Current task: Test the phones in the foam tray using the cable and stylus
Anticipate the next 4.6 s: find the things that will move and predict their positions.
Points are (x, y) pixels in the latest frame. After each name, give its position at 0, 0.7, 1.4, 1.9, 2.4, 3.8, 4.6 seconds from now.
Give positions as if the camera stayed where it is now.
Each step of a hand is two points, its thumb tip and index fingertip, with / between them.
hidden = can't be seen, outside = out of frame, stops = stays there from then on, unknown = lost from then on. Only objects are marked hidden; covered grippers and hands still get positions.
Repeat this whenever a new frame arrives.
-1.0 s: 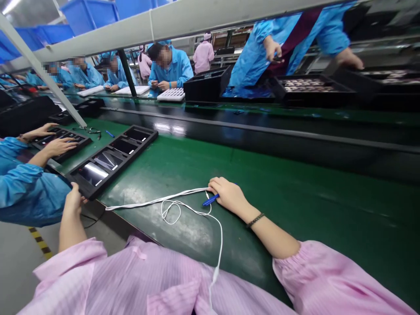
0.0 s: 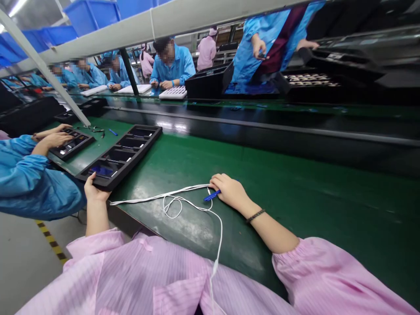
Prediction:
black foam tray: (125, 153) (138, 155) (173, 155) (197, 155) (248, 181) (227, 189) (227, 189)
black smartphone with white label: (102, 170) (114, 169) (145, 161) (162, 157) (199, 165) (205, 172) (204, 176)
black smartphone with white label: (119, 155) (132, 155) (163, 154) (182, 154) (224, 171) (232, 187) (235, 185)
black smartphone with white label: (132, 143) (148, 143) (182, 147) (205, 149) (258, 178) (274, 194) (274, 194)
black smartphone with white label: (143, 133) (162, 134) (200, 140) (229, 145) (297, 185) (330, 215) (330, 215)
bunch of white charging cables: (164, 195) (164, 196) (172, 198) (172, 196) (183, 191) (210, 170) (200, 158)
blue stylus pen: (213, 195) (212, 195) (216, 204) (216, 205) (227, 204) (228, 182) (248, 168)
right hand: (209, 183)/(211, 187) (209, 183)/(211, 188) (211, 189)/(213, 193) (213, 187)/(214, 193) (217, 188)/(216, 192) (229, 179)/(242, 177) (238, 175)/(241, 175)

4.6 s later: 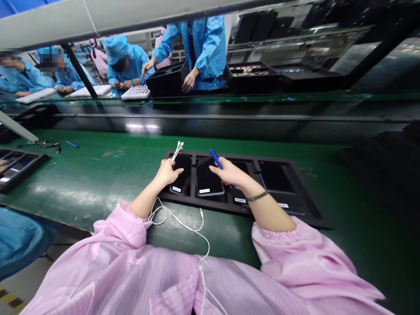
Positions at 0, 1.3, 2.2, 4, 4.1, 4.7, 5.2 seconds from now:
black smartphone with white label: (180, 174) (156, 173) stops
black smartphone with white label: (209, 177) (179, 177) (184, 174) (182, 170) stops
black smartphone with white label: (241, 185) (213, 178) (207, 187) stops
black smartphone with white label: (279, 186) (279, 186) hidden (246, 198) stops
bunch of white charging cables: (174, 157) (148, 156) (182, 180) (118, 166) (116, 168) (113, 202) (134, 201)
blue stylus pen: (217, 159) (225, 161) hidden (263, 153) (252, 161) (194, 198) (165, 188)
left hand: (179, 170)/(173, 166) (154, 154)/(152, 163) (192, 192)/(181, 184) (104, 141)/(109, 146) (99, 143)/(103, 144) (107, 169)/(113, 171) (141, 196)/(141, 208)
right hand: (209, 167)/(212, 167) (217, 169)/(225, 172) unknown

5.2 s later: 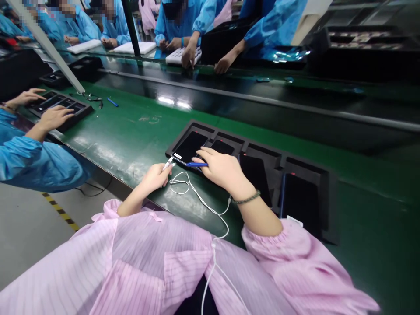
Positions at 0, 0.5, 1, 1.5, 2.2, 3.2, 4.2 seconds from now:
black smartphone with white label: (220, 150) (220, 150) (220, 150) (220, 150) (220, 150) (220, 150) (234, 162)
bunch of white charging cables: (165, 168) (169, 166) (169, 165) (171, 164) (166, 168) (170, 169) (184, 183)
blue stylus pen: (198, 164) (185, 161) (184, 161) (185, 162) (186, 163) (187, 160) (210, 161)
left hand: (172, 166)/(170, 176) (174, 164)/(173, 174) (174, 163)/(173, 173) (172, 167)/(174, 173) (177, 161)/(171, 172) (177, 163)/(175, 174) (205, 180)/(201, 193)
right hand: (195, 160)/(196, 156) (185, 155)/(192, 156) (186, 155)/(191, 156) (184, 155)/(189, 156) (187, 155)/(190, 158) (189, 153)/(190, 158) (221, 161)/(215, 164)

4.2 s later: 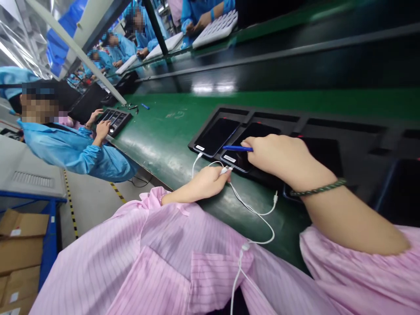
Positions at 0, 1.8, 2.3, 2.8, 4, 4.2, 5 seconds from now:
black smartphone with white label: (251, 144) (216, 139) stops
black smartphone with white label: (323, 157) (323, 157) (323, 157) (323, 157) (254, 162) (253, 162) (254, 159)
bunch of white charging cables: (207, 173) (198, 166) (196, 173) (184, 177) (186, 178) (187, 178) (187, 173)
blue stylus pen: (238, 149) hidden hidden (288, 146) (264, 158) (271, 158) (275, 176)
left hand: (230, 170)/(226, 184) (225, 174)/(220, 176) (233, 187)/(234, 193) (244, 191)/(238, 201) (253, 185)/(251, 193) (245, 208)/(245, 213) (192, 117)/(201, 117)

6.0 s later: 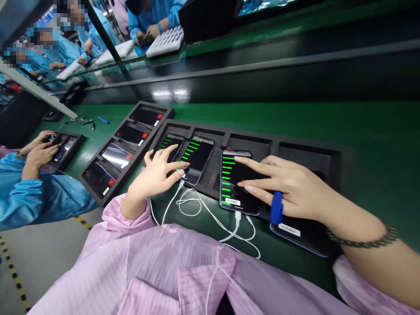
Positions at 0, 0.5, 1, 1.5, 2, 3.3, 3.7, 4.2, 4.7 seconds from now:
blue stylus pen: (277, 207) (263, 193) (256, 205) (217, 186) (244, 179) (284, 168) (288, 167) outside outside
left hand: (184, 171)/(188, 167) (169, 144)/(169, 131) (149, 151)/(157, 148) (149, 153)/(158, 153) (146, 154)/(156, 157) (146, 154)/(157, 150) (145, 151)/(154, 150) (153, 173)/(156, 174) (171, 177)/(167, 180)
right hand: (248, 186)/(239, 190) (247, 176)/(238, 175) (240, 186)/(232, 188) (212, 177)/(203, 168) (235, 172)/(227, 158) (273, 163)/(262, 147) (272, 162)/(260, 148) (381, 147)/(334, 114) (391, 135)/(376, 124)

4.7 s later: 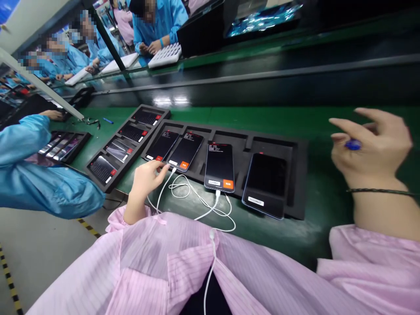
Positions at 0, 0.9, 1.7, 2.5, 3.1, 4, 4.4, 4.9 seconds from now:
bunch of white charging cables: (163, 189) (170, 186) (180, 192) (179, 190) (178, 190) (178, 190) (180, 194) (188, 205)
blue stylus pen: (354, 145) (313, 153) (320, 165) (321, 163) (321, 163) (319, 162) (314, 164) (291, 165)
left hand: (167, 164)/(163, 169) (224, 194)/(209, 202) (212, 192)/(202, 198) (211, 192)/(200, 198) (215, 192)/(201, 199) (211, 189)/(199, 198) (220, 210)/(201, 215) (261, 218)/(258, 231)
right hand: (329, 129)/(324, 123) (297, 144)/(291, 149) (311, 150)/(296, 157) (310, 148)/(296, 156) (311, 147)/(297, 154) (309, 148)/(294, 154) (301, 149)/(289, 154) (274, 157)/(268, 159)

